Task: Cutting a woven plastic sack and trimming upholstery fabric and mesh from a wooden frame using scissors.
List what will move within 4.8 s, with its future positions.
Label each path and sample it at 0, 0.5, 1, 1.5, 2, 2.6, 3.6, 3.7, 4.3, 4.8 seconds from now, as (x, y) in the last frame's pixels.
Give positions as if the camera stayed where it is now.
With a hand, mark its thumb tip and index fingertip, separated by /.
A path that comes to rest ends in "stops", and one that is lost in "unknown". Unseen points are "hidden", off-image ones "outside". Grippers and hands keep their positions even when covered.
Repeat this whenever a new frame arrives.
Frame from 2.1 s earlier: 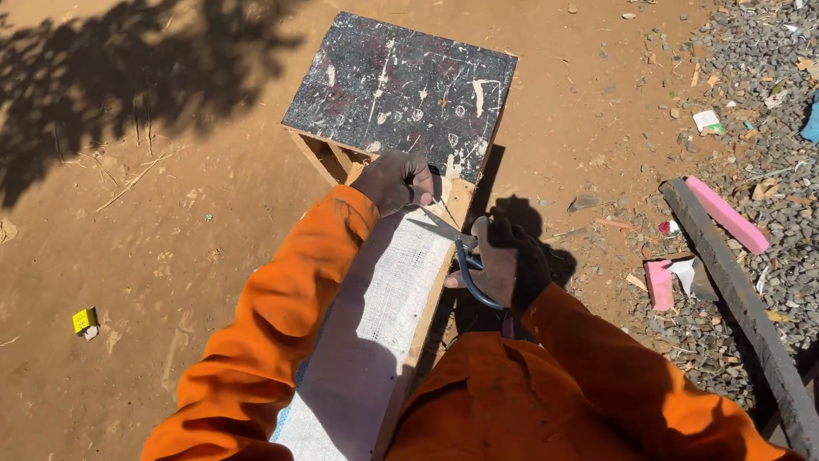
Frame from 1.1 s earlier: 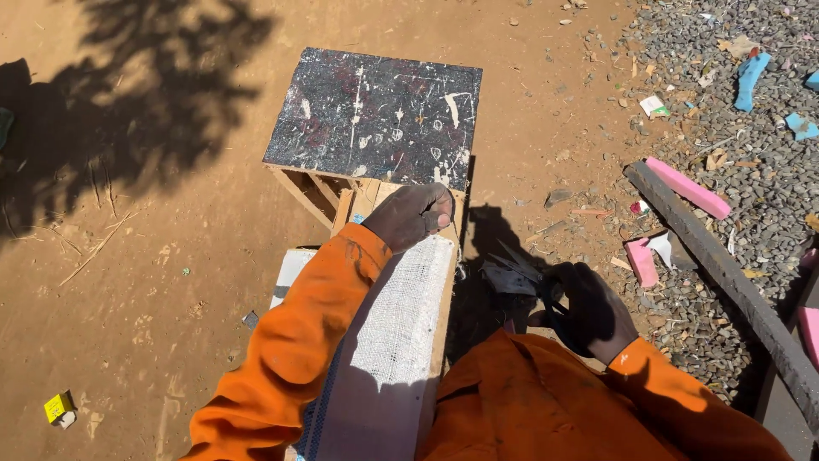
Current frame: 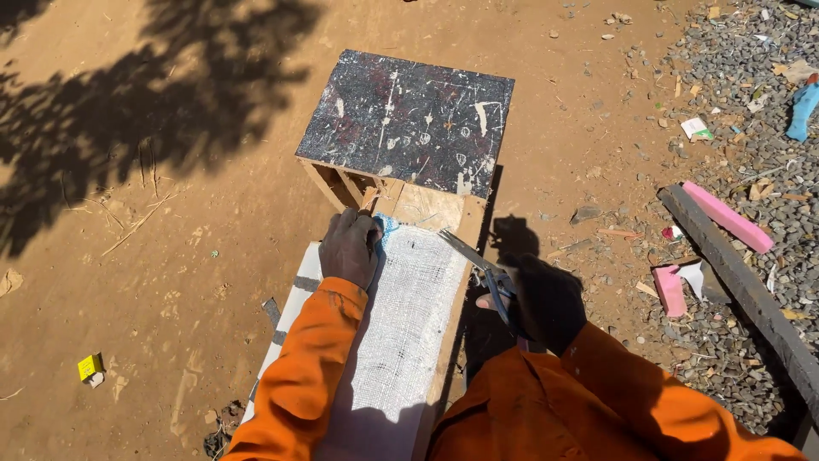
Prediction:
dark-handled metal scissors: (488, 273) (435, 248) (465, 244) (470, 246) (581, 252) (722, 268) outside outside outside outside
left hand: (377, 232)/(374, 233) (392, 209)/(391, 210) (381, 200)/(385, 183) (375, 194)/(373, 199) (493, 291)/(491, 237) (530, 203)/(527, 141) outside outside outside outside
right hand: (485, 300)/(501, 271) (433, 266)/(449, 236) (464, 254)/(476, 236) (482, 249)/(490, 236) (564, 268)/(578, 257) (694, 267)/(709, 279) outside outside outside outside

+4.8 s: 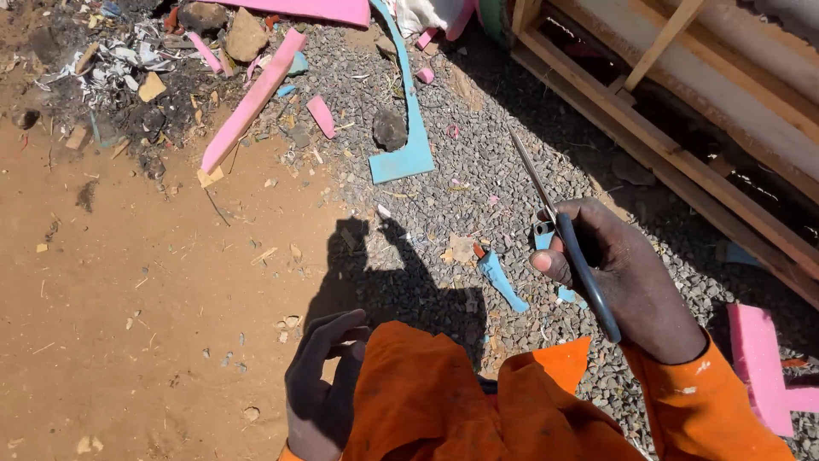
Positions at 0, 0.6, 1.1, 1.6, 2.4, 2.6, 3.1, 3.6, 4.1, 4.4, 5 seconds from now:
dark-handled metal scissors: (564, 230) outside outside outside outside outside outside outside outside outside outside
white woven sack with green edge: (412, 15) (412, 15) (412, 15) (412, 15) (412, 15) outside outside outside outside outside (489, 126)
white woven sack with pink edge: (450, 13) (450, 13) (450, 13) (450, 13) (450, 13) (450, 13) outside outside outside outside (479, 221)
left hand: (355, 336)/(361, 311) outside outside outside outside outside unknown
right hand: (531, 257)/(540, 222) outside outside outside outside outside outside outside outside outside outside

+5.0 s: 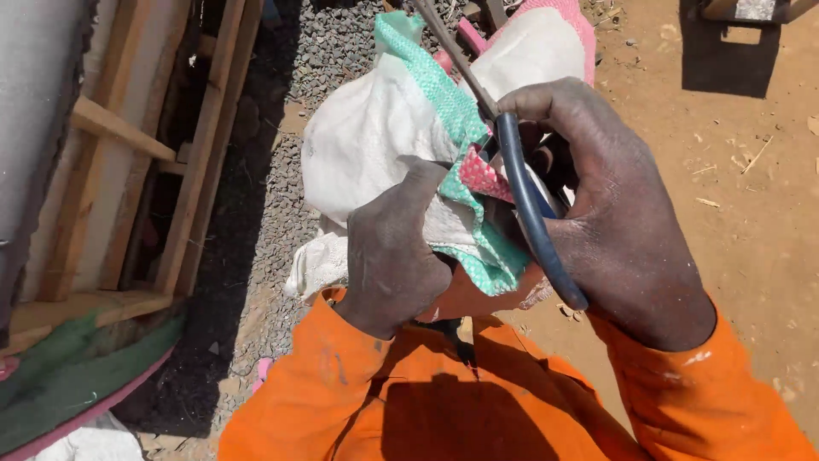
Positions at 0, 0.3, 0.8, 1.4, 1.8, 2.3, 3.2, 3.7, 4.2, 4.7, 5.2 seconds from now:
dark-handled metal scissors: (508, 134) outside outside outside outside outside outside outside outside outside outside
white woven sack with green edge: (397, 154) (449, 36) outside outside outside outside outside outside outside outside outside
white woven sack with pink edge: (537, 58) (528, 193) outside outside outside outside outside outside outside outside outside
left hand: (414, 242)/(444, 176) (466, 91)/(489, 27) outside outside outside outside outside outside outside outside outside
right hand: (477, 183)/(487, 118) (511, 33)/outside outside outside outside outside outside outside outside outside outside

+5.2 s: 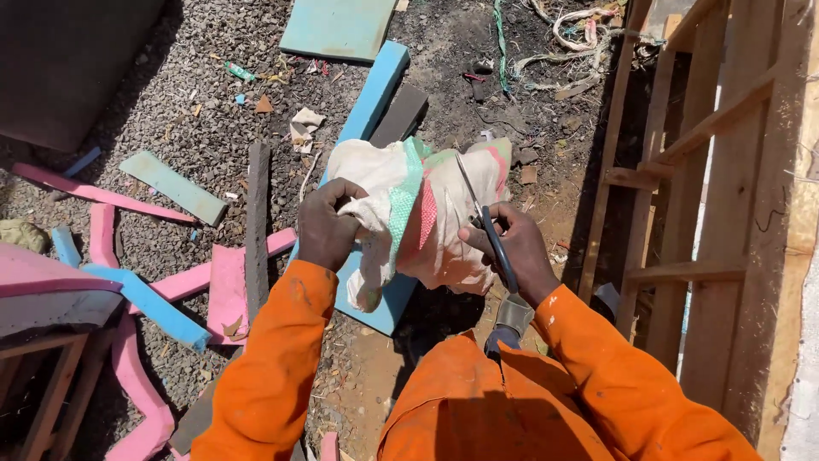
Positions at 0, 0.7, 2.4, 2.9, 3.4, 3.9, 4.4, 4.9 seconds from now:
dark-handled metal scissors: (486, 223) (453, 239) hidden hidden (720, 77) (405, 216) (430, 266) (443, 286)
white woven sack with green edge: (377, 205) (375, 196) (523, 35) outside (461, 86) (505, 97) (449, 155) (447, 172)
white woven sack with pink edge: (454, 224) (393, 281) (360, 226) stops
left hand: (359, 213)/(363, 199) (312, 157)/(313, 156) (303, 112)/(293, 103) (258, 130)/(254, 126) (274, 205)/(271, 187) (329, 217)/(337, 213) (389, 246)/(381, 228) (408, 257)/(409, 263)
right hand: (460, 229)/(477, 224) (433, 257)/(453, 244) unknown

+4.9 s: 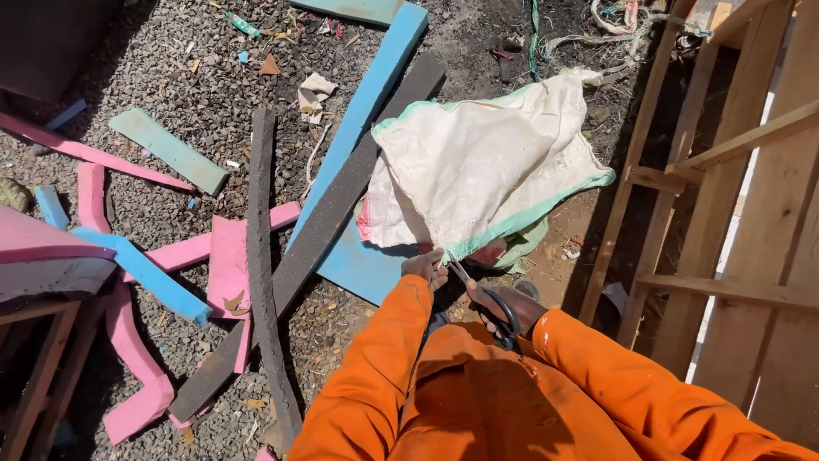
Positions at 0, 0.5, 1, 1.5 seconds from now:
left hand: (437, 255)/(437, 260) (447, 260)/(443, 262) (441, 267)/(439, 268) (450, 276)/(450, 277)
right hand: (471, 283)/(478, 306) (470, 282)/(471, 302) (475, 283)/(456, 314) (466, 271)/(470, 304)

